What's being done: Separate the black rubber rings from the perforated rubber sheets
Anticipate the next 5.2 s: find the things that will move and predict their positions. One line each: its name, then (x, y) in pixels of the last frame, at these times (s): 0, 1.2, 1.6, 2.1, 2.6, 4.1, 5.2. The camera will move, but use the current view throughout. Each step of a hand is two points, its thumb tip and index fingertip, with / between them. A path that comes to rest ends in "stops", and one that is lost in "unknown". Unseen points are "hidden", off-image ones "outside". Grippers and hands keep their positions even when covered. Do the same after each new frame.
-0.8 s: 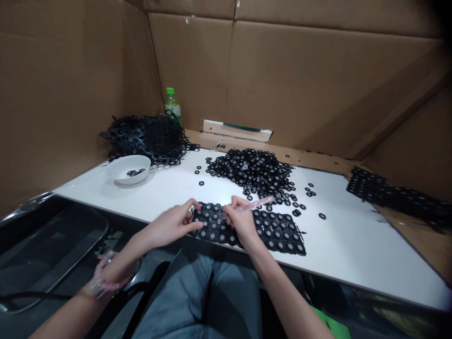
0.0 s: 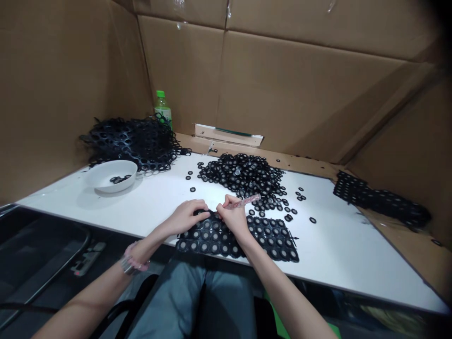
pink pen-like tool: (242, 202) (239, 208) (239, 210) (235, 214) (248, 200) (231, 209) (252, 211)
left hand: (211, 213)/(208, 218) (207, 226)/(198, 229) (208, 224)/(202, 228) (208, 223)/(203, 226) (209, 197)/(208, 203) (205, 219)/(205, 201) (192, 231)/(188, 201)
right hand: (220, 206)/(227, 211) (216, 215)/(224, 220) (215, 215)/(222, 220) (214, 217)/(222, 223) (229, 197)/(236, 201) (213, 214)/(220, 219) (228, 205)/(237, 212)

